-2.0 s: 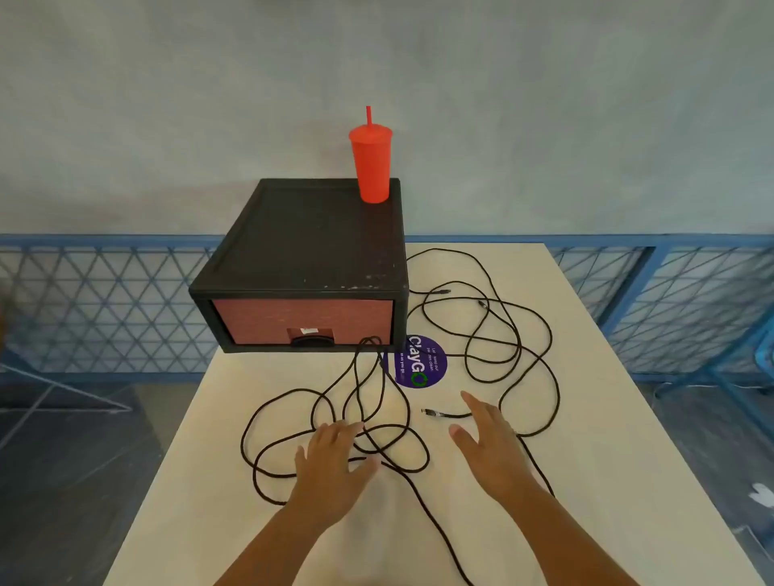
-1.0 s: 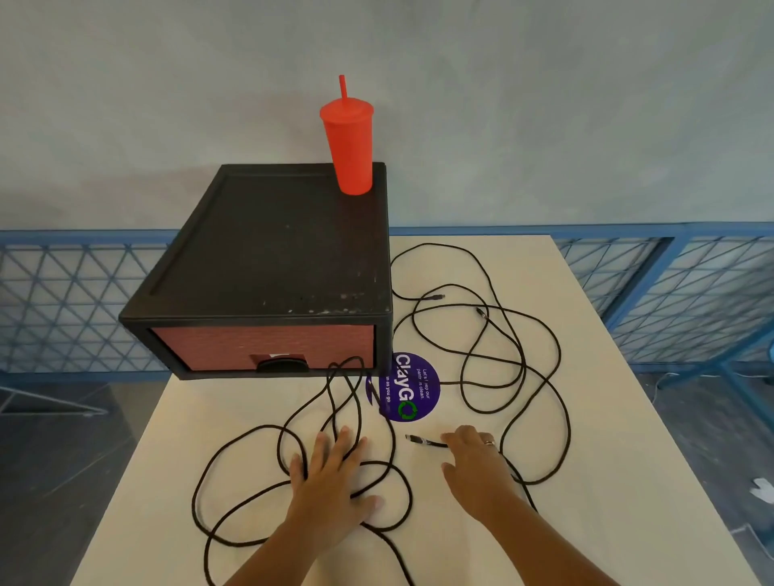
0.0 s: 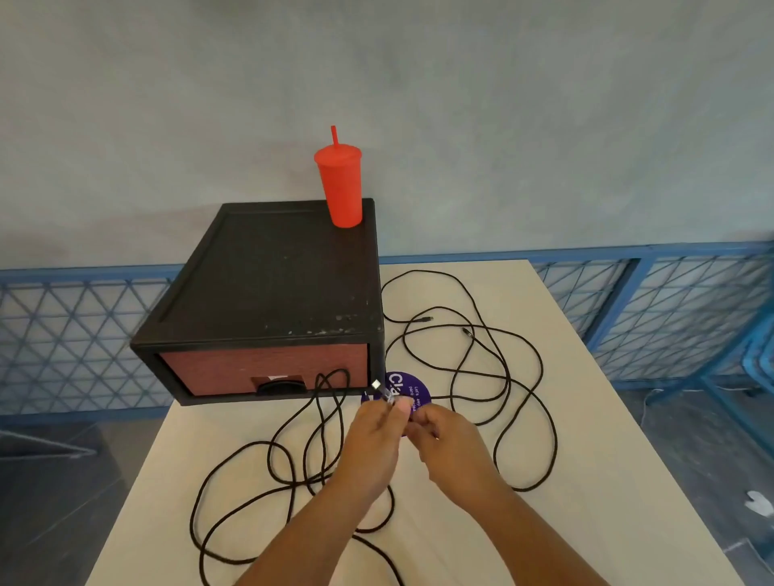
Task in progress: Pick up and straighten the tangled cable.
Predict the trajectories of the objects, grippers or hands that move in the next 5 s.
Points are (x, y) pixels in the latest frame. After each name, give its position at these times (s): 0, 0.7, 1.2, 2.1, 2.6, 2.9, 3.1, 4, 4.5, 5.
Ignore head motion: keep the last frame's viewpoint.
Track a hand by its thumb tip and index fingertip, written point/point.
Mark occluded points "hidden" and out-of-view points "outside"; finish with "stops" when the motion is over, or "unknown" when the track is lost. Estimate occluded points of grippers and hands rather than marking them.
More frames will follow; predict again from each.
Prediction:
black cable bundle: (399, 423) (423, 432) (437, 422) (436, 403) (438, 402) (446, 396) (445, 394) (392, 437) (357, 424) (330, 391)
left hand: (405, 393)/(420, 407) (293, 303)/(320, 330) (332, 306)/(361, 326) (392, 304)/(410, 294) (395, 320)/(409, 303) (397, 317)/(413, 302) (403, 323)/(423, 307) (370, 376)/(397, 380) (216, 323)/(244, 345) (101, 321)/(106, 358)
right hand: (404, 416)/(404, 432) (453, 453)/(481, 496) (458, 398)/(456, 415) (494, 360)/(487, 343) (479, 329)/(471, 334) (465, 331)/(456, 333) (444, 353)/(443, 357) (390, 421)/(379, 442) (365, 449)/(365, 461) (427, 392)/(439, 405)

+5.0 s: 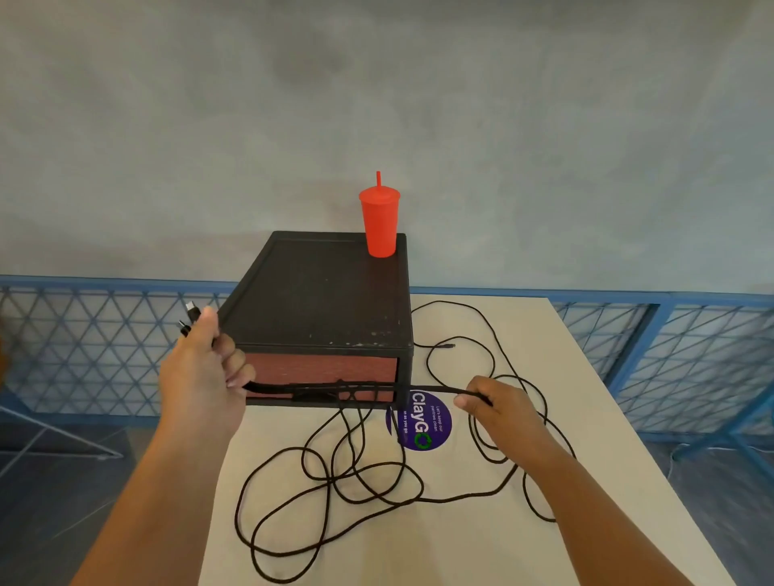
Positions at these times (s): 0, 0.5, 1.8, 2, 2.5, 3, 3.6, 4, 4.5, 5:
black cable bundle: (369, 389) (369, 402) (377, 436) (376, 431) (387, 446) (402, 317) (376, 256) (401, 260) (429, 389) (430, 116)
left hand: (211, 309)/(216, 335) (188, 342)/(187, 383) (277, 526)/(256, 542) (309, 507)/(297, 502) (427, 361)/(421, 391) (371, 288)/(362, 326) (267, 209)/(274, 244) (350, 247)/(335, 292) (460, 173)/(448, 210) (369, 55)/(371, 94)
right hand: (452, 396)/(463, 407) (461, 405)/(487, 418) (455, 359)/(479, 392) (448, 356)/(467, 387) (414, 351)/(413, 377) (439, 308)/(453, 346) (464, 263)/(479, 303) (470, 237)/(490, 276) (449, 161)/(455, 213) (488, 147)/(487, 194)

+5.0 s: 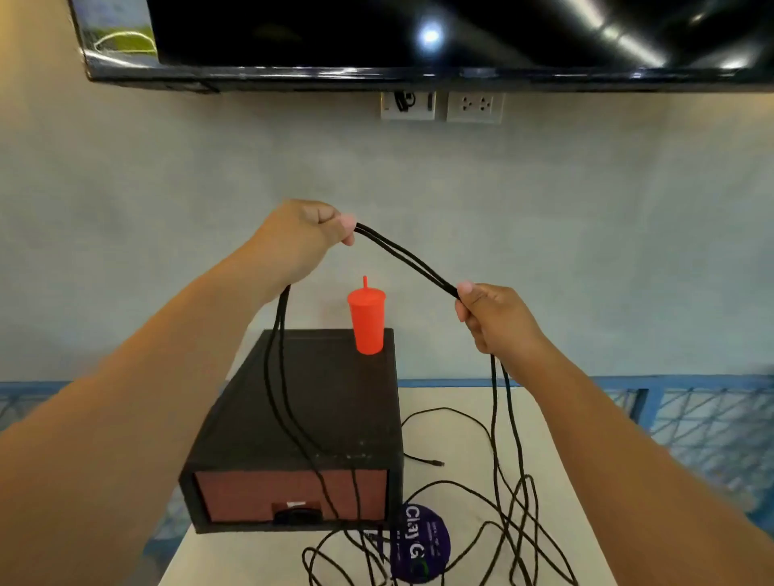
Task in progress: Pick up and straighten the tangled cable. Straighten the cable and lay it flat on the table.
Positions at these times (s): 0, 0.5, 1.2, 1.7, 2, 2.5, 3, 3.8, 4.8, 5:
black cable bundle: (405, 256) (380, 260) (385, 264) (391, 394) (382, 412) (398, 430) (390, 403) (418, 411) (419, 409) (454, 474)
left hand: (352, 213)/(353, 242) (263, 217)/(271, 244) (257, 225)/(263, 252) (306, 525)/(305, 547) (339, 524)/(353, 526) (409, 386)/(392, 429) (320, 368)/(305, 402) (413, 402)/(406, 432) (390, 415)/(383, 430) (437, 407)/(424, 432)
right hand: (457, 276)/(460, 319) (481, 282)/(498, 317) (504, 279)/(532, 313) (479, 318)/(494, 354) (442, 345)/(459, 379) (394, 391)/(396, 428) (440, 402)/(450, 439) (421, 401)/(429, 443) (440, 400)/(456, 432) (418, 400)/(429, 436)

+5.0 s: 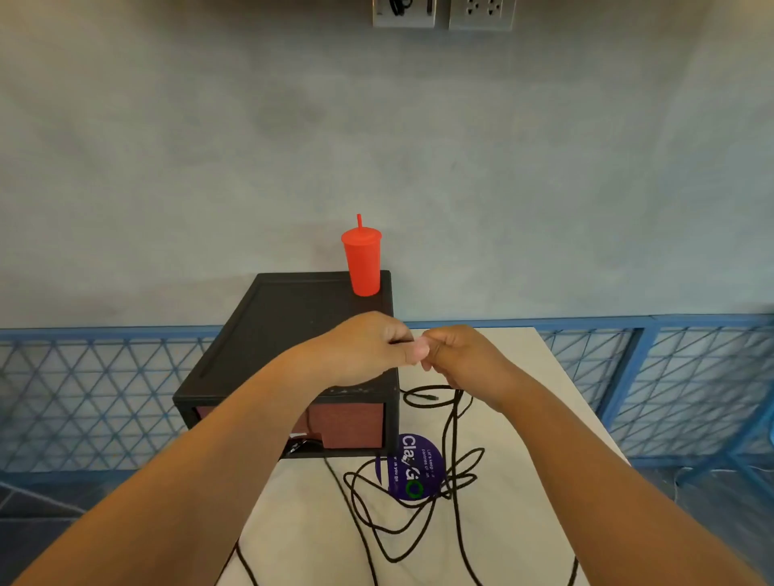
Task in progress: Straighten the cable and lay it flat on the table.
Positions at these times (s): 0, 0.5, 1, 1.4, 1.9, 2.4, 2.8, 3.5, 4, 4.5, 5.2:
black cable bundle: (447, 405) (423, 304) (443, 400) (431, 351) (413, 333) (403, 338) (402, 336) (407, 348) (414, 373) (419, 259) (390, 302)
left hand: (432, 341)/(417, 365) (386, 262)/(386, 292) (418, 336)/(407, 362) (412, 302)/(410, 331) (365, 278)/(369, 306) (377, 282)/(384, 308) (379, 277)/(385, 304) (323, 242)/(333, 265) (370, 241)/(379, 266) (390, 240)/(396, 268) (304, 292)/(307, 325)
right hand: (412, 335)/(423, 369) (442, 324)/(445, 353) (413, 342)/(417, 366) (422, 349)/(421, 346) (466, 351)/(462, 357) (473, 340)/(457, 313) (433, 342)/(421, 329) (547, 395)/(530, 376) (392, 373)/(387, 350) (405, 267)/(408, 270) (464, 316)/(472, 342)

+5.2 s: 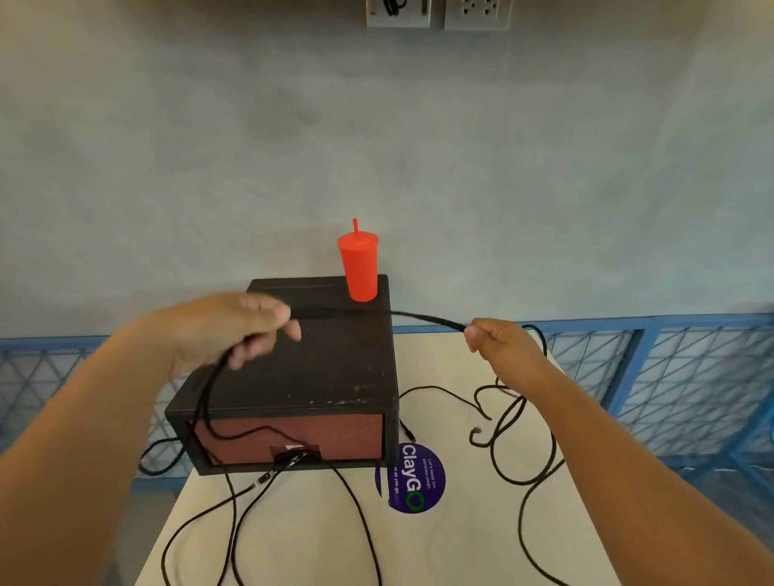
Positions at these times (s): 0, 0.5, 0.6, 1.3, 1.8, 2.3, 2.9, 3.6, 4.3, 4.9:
black cable bundle: (387, 313) (436, 416) (437, 410) (396, 337) (407, 369) (421, 345) (415, 335) (401, 360) (321, 312) (411, 313)
left hand: (297, 305)/(300, 339) (425, 363)/(399, 387) (417, 350)/(398, 376) (338, 310)/(334, 343) (394, 371)/(391, 401) (406, 332)/(401, 363) (350, 315)/(351, 345) (303, 300)/(308, 327) (197, 222)/(209, 240) (322, 221)/(332, 246)
right hand: (465, 326)/(473, 353) (399, 362)/(399, 377) (405, 356)/(406, 372) (460, 356)/(461, 378) (416, 361)/(421, 378) (430, 355)/(424, 352) (474, 406)/(484, 332) (549, 442)/(545, 427) (555, 537)/(558, 509) (381, 380)/(370, 382)

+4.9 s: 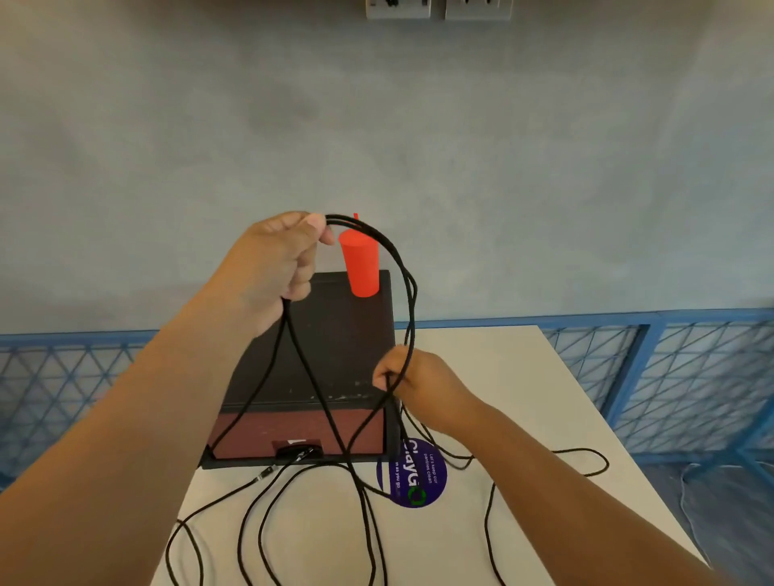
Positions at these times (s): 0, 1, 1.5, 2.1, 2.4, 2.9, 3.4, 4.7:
black cable bundle: (409, 308) (377, 259) (350, 239) (351, 265) (387, 236) (383, 269) (410, 393) (388, 384)
left hand: (318, 215)/(327, 241) (295, 212)/(304, 237) (241, 167)/(251, 187) (186, 176)/(198, 195) (259, 223)/(268, 245) (285, 249)/(295, 275) (387, 374)/(395, 405) (375, 371)/(375, 398)
right hand: (380, 376)/(369, 378) (505, 296)/(493, 289) (441, 327)/(437, 344) (532, 352)/(547, 366) (547, 194)/(529, 226) (506, 257)/(508, 273) (405, 363)/(397, 345) (377, 384)/(379, 401)

